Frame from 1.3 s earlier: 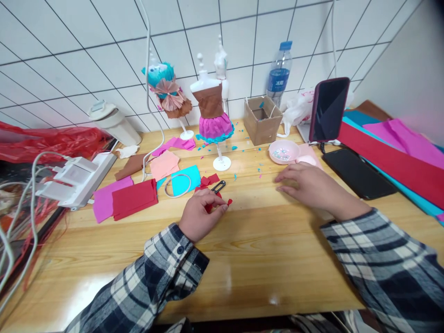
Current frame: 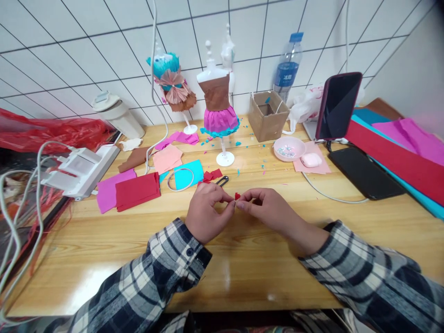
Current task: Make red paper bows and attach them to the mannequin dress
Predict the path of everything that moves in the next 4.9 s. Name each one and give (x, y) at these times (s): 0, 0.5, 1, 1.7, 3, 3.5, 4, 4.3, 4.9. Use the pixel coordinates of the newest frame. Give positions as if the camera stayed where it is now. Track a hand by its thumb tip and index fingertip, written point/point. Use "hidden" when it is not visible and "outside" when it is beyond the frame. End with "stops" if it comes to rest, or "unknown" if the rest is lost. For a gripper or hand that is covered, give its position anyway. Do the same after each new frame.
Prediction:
small red paper bow: (237, 196) (239, 199) (240, 199) (243, 208) (240, 211) stops
left hand: (233, 201)/(232, 204) (235, 204)/(235, 206) (237, 201)/(236, 204) (232, 208)/(240, 210) (233, 213)/(239, 213) stops
right hand: (236, 205)/(239, 208) (238, 205)/(240, 207) (236, 206)/(242, 206) (244, 207)/(243, 209) (243, 213)/(244, 213) (247, 215)/(241, 211) (246, 214)/(244, 207) (249, 208)/(249, 209) (248, 218)/(248, 211)

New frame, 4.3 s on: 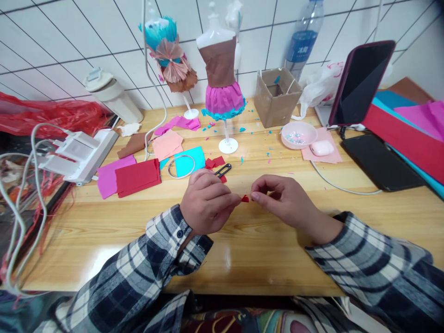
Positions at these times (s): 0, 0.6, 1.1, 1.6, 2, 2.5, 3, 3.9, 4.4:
small red paper bow: (245, 199) (245, 201) (247, 205) (252, 220) (248, 216) (246, 206) (246, 208) (244, 203) (249, 210)
left hand: (236, 201)/(240, 201) (236, 203)/(241, 204) (236, 205)/(243, 206) (241, 216)/(247, 218) (239, 220)/(247, 223) (236, 206)/(243, 208) (235, 207)/(243, 208) (233, 205)/(241, 205) (238, 208)/(245, 210)
right hand: (252, 197)/(252, 198) (251, 207)/(251, 200) (252, 200)/(246, 192) (244, 206)/(245, 209) (255, 213)/(248, 197) (251, 207)/(245, 198) (252, 212)/(248, 204) (249, 205)/(245, 198) (246, 199)/(245, 201)

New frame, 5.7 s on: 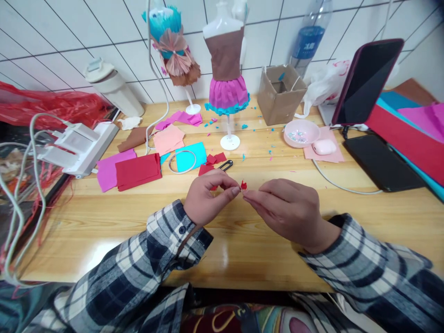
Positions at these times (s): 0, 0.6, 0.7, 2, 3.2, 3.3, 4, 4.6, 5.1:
small red paper bow: (243, 186) (242, 183) (241, 183) (246, 196) (245, 188) (244, 186) (248, 212) (246, 211) (243, 193)
left hand: (240, 188)/(238, 192) (239, 187)/(236, 191) (239, 186)/(236, 190) (246, 198)/(242, 202) (239, 190)/(238, 192) (240, 190)/(239, 193) (237, 207)/(246, 211) (242, 209)/(243, 213) (243, 195)/(239, 201)
right hand: (252, 199)/(249, 198) (252, 200)/(245, 197) (251, 201)/(242, 195) (250, 197)/(253, 196) (242, 197)/(243, 197) (244, 197)/(244, 198) (248, 209)/(245, 210) (251, 208)/(253, 210) (251, 205)/(246, 180)

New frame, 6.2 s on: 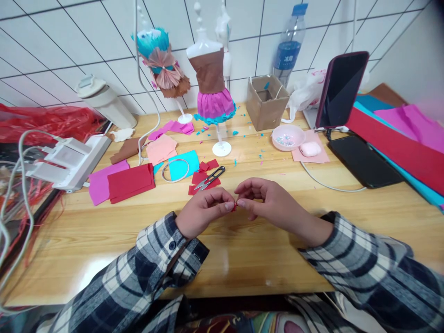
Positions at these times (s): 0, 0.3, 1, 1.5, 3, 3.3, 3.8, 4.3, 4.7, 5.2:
small red paper bow: (234, 205) (234, 207) (234, 207) (233, 208) (233, 199) (234, 197) (237, 192) (238, 201) (236, 197) (231, 190)
left hand: (238, 206)/(232, 210) (238, 207)/(233, 212) (238, 206)/(233, 211) (238, 207)/(233, 212) (232, 201)/(232, 205) (231, 202)/(231, 203) (239, 199)/(238, 204) (237, 203)/(238, 205) (235, 198)/(234, 198) (232, 198)/(232, 183)
right hand: (237, 204)/(236, 197) (238, 206)/(237, 204) (240, 204)/(235, 206) (240, 208)/(234, 203) (239, 202)/(234, 198) (240, 199)/(236, 198) (240, 194)/(243, 196) (242, 198)/(239, 198) (242, 194)/(240, 192) (235, 193)/(235, 197)

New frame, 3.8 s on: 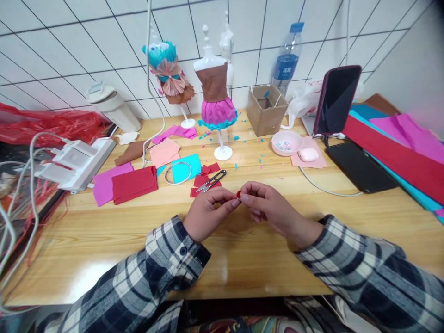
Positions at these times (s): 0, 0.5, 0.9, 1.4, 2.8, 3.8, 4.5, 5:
small red paper bow: (239, 194) (239, 203) (237, 199) (233, 192) (223, 191) (225, 197) (230, 201) (230, 204)
black thread snips: (212, 181) (212, 181) (212, 181) (212, 181) (212, 173) (235, 192) (236, 198) (235, 200)
left hand: (240, 201)/(239, 206) (238, 205)/(239, 207) (236, 201)/(235, 201) (234, 199)/(234, 186) (228, 195)/(224, 195) (223, 199)/(225, 204) (228, 206)/(234, 204) (228, 207)/(232, 203)
right hand: (241, 197)/(244, 198) (243, 201)/(240, 201) (243, 197)/(241, 195) (236, 195)/(236, 200) (224, 170)/(222, 172) (238, 199)/(240, 213) (235, 207)/(235, 218) (235, 208)/(234, 219)

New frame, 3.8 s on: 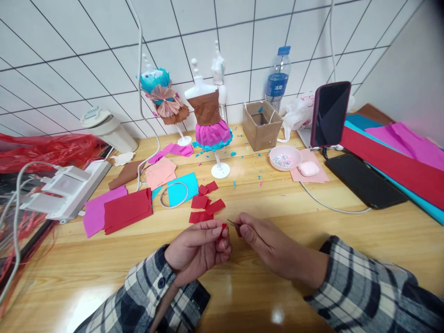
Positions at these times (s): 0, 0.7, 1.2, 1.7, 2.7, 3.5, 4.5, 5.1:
small red paper bow: (224, 228) (230, 231) (230, 235) (234, 234) (229, 225) (235, 252) (224, 223) (229, 228)
black thread snips: (235, 225) (236, 231) (235, 233) (248, 227) (242, 256) (255, 227) (240, 216) (235, 229)
left hand: (223, 231)/(225, 236) (228, 238)/(235, 234) (228, 239)/(232, 233) (233, 238)/(236, 234) (234, 231)/(237, 230) (237, 259)/(239, 264) (222, 226)/(222, 229) (227, 229)/(226, 234)
right hand: (239, 229)/(242, 243) (237, 239)/(237, 249) (236, 239)/(236, 249) (234, 242)/(228, 223) (241, 245)/(236, 238) (236, 257)/(234, 249) (243, 225)/(241, 233) (235, 239)/(239, 245)

